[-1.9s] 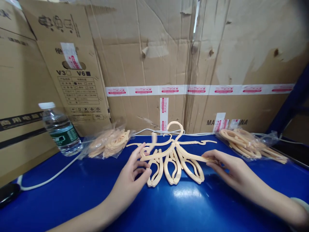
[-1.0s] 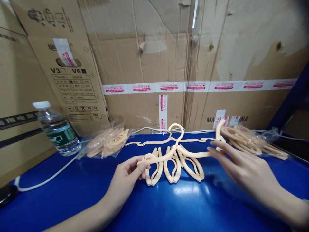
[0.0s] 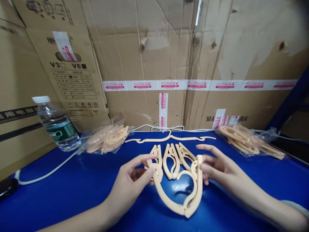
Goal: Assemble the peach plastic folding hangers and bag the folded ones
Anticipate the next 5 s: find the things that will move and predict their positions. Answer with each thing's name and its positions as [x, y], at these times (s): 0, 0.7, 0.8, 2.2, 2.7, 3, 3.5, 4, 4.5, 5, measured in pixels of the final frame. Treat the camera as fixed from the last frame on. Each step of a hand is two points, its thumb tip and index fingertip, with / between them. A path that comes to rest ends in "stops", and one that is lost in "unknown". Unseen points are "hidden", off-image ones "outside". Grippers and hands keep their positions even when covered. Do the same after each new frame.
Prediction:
peach folding hanger: [180, 190] [177, 178] [176, 176] [189, 181] [209, 154] [204, 157] [201, 155] [201, 157] stops
left hand: [158, 167]/[158, 157] [170, 193]/[170, 171] [170, 194]/[171, 170] [162, 204]/[177, 173] [158, 209]/[175, 179] [159, 208]/[173, 182] [164, 211]/[178, 189] [171, 218]/[173, 173] [153, 172]/[158, 161] [146, 171]/[154, 165]
right hand: [201, 161]/[195, 149] [202, 198]/[183, 169] [203, 196]/[183, 168] [199, 184]/[184, 172] [207, 151]/[201, 148] [203, 169]/[197, 150] [203, 197]/[190, 161] [200, 203]/[186, 166] [203, 167]/[194, 149] [205, 175]/[190, 158]

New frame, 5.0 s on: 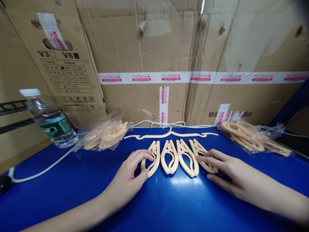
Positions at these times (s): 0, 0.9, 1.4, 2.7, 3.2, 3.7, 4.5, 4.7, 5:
peach folding hanger: [171, 133] [171, 133] [171, 133] [171, 133] [170, 133] [179, 123] [188, 127] [178, 141] [174, 145]
left hand: [145, 169]/[154, 163] [157, 189]/[168, 168] [159, 200]/[175, 178] [147, 164]/[145, 168] [146, 164]/[146, 171] [144, 158]/[141, 166] [143, 152]/[129, 134] [149, 158]/[144, 141] [150, 161]/[154, 151]
right hand: [208, 173]/[192, 156] [209, 173]/[193, 156] [209, 173]/[193, 157] [212, 148]/[216, 153] [196, 134]/[192, 134] [207, 132]/[210, 133] [216, 155]/[206, 149] [215, 160]/[204, 153] [222, 160]/[205, 154]

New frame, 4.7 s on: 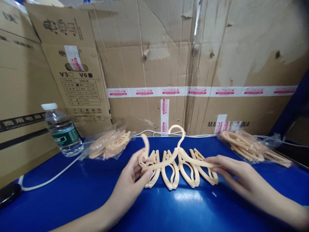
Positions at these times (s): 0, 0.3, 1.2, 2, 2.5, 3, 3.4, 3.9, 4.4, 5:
peach folding hanger: [178, 150] [174, 155] [177, 161] [173, 193] [179, 184] [182, 186] [192, 186] [225, 162] [223, 167] [223, 166]
left hand: [151, 167]/[146, 150] [152, 169]/[156, 160] [154, 170]/[152, 156] [163, 181]/[155, 182] [167, 198]/[174, 182] [162, 198]/[177, 183] [163, 206]/[180, 188] [160, 198]/[175, 201] [162, 205]/[176, 198] [177, 224]/[178, 179]
right hand: [214, 169]/[203, 162] [220, 170]/[204, 163] [214, 164]/[206, 157] [203, 215]/[187, 193] [206, 215]/[188, 184] [209, 213]/[190, 188] [212, 201]/[193, 182] [225, 159]/[217, 157] [221, 177]/[209, 154] [198, 208]/[185, 170]

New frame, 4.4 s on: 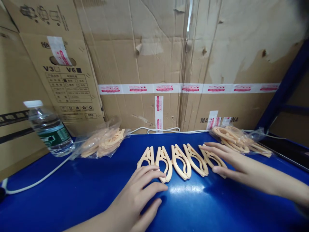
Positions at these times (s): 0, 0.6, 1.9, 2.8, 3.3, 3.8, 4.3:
peach folding hanger: [196, 160] [194, 157] [178, 140] stops
peach folding hanger: [212, 159] [211, 158] [192, 140] stops
peach folding hanger: [146, 160] [145, 161] [142, 142] stops
peach folding hanger: [164, 164] [163, 161] [155, 142] stops
peach folding hanger: [181, 162] [178, 158] [167, 141] stops
clear plastic bag: [95, 140] [95, 140] [95, 140] [92, 141] [169, 170] [187, 189] [180, 194]
left hand: [155, 198]/[169, 191] [170, 214]/[171, 173] [144, 167]/[153, 164] [120, 137]/[124, 137] [157, 210]/[160, 220] [161, 225]/outside [166, 220]/[176, 179]
right hand: [211, 168]/[200, 149] [189, 199]/[177, 164] [185, 166]/[185, 175] [193, 166]/[193, 169] [200, 154]/[201, 154] [195, 153]/[187, 153] [179, 192]/[166, 166]

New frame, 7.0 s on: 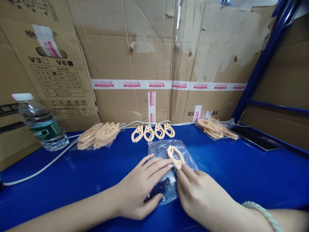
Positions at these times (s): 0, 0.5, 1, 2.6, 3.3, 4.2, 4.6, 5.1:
peach folding hanger: [169, 130] [169, 130] [169, 130] [188, 187] [156, 152] stops
peach folding hanger: [176, 158] [175, 155] [175, 149] stops
peach folding hanger: [159, 131] [159, 131] [159, 131] [159, 131] [159, 131] [176, 132] [184, 177] [177, 153]
left hand: [157, 194]/[174, 169] [157, 195]/[174, 169] [157, 192]/[173, 169] [154, 173]/[168, 168] [153, 175]/[168, 165] [156, 179]/[171, 169] [156, 178]/[170, 166] [156, 178]/[169, 167]
right hand: [179, 185]/[178, 185] [176, 176]/[169, 166] [175, 168]/[172, 167] [207, 212]/[191, 210] [177, 169]/[170, 177] [185, 129]/[178, 129] [218, 182]/[201, 181] [177, 173]/[176, 169]

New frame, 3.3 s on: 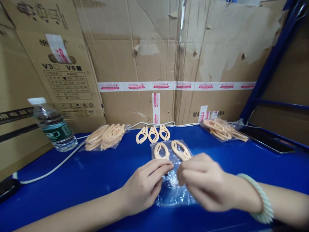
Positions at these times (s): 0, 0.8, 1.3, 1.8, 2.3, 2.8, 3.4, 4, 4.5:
peach folding hanger: [154, 134] [154, 134] [154, 134] [154, 134] [154, 134] [154, 134] [167, 132] [192, 182] [161, 150]
peach folding hanger: [165, 133] [181, 133] [194, 181] [184, 155] [181, 151] stops
clear plastic bag: [174, 173] [182, 174] [182, 172] [178, 174] [177, 172] [182, 172] [182, 171] [175, 170] [169, 168]
left hand: [160, 177]/[175, 167] [162, 181]/[178, 171] [162, 180]/[176, 168] [163, 180]/[176, 169] [163, 181]/[178, 171] [164, 181]/[177, 172] [159, 177]/[175, 173] [160, 173]/[174, 166] [157, 169]/[171, 162]
right hand: [185, 172]/[177, 179] [191, 130]/[183, 130] [230, 187]/[212, 185] [184, 175]/[183, 172] [184, 166]/[185, 166] [162, 131]/[153, 133] [174, 129]/[174, 132] [220, 206]/[200, 200] [172, 178]/[163, 166]

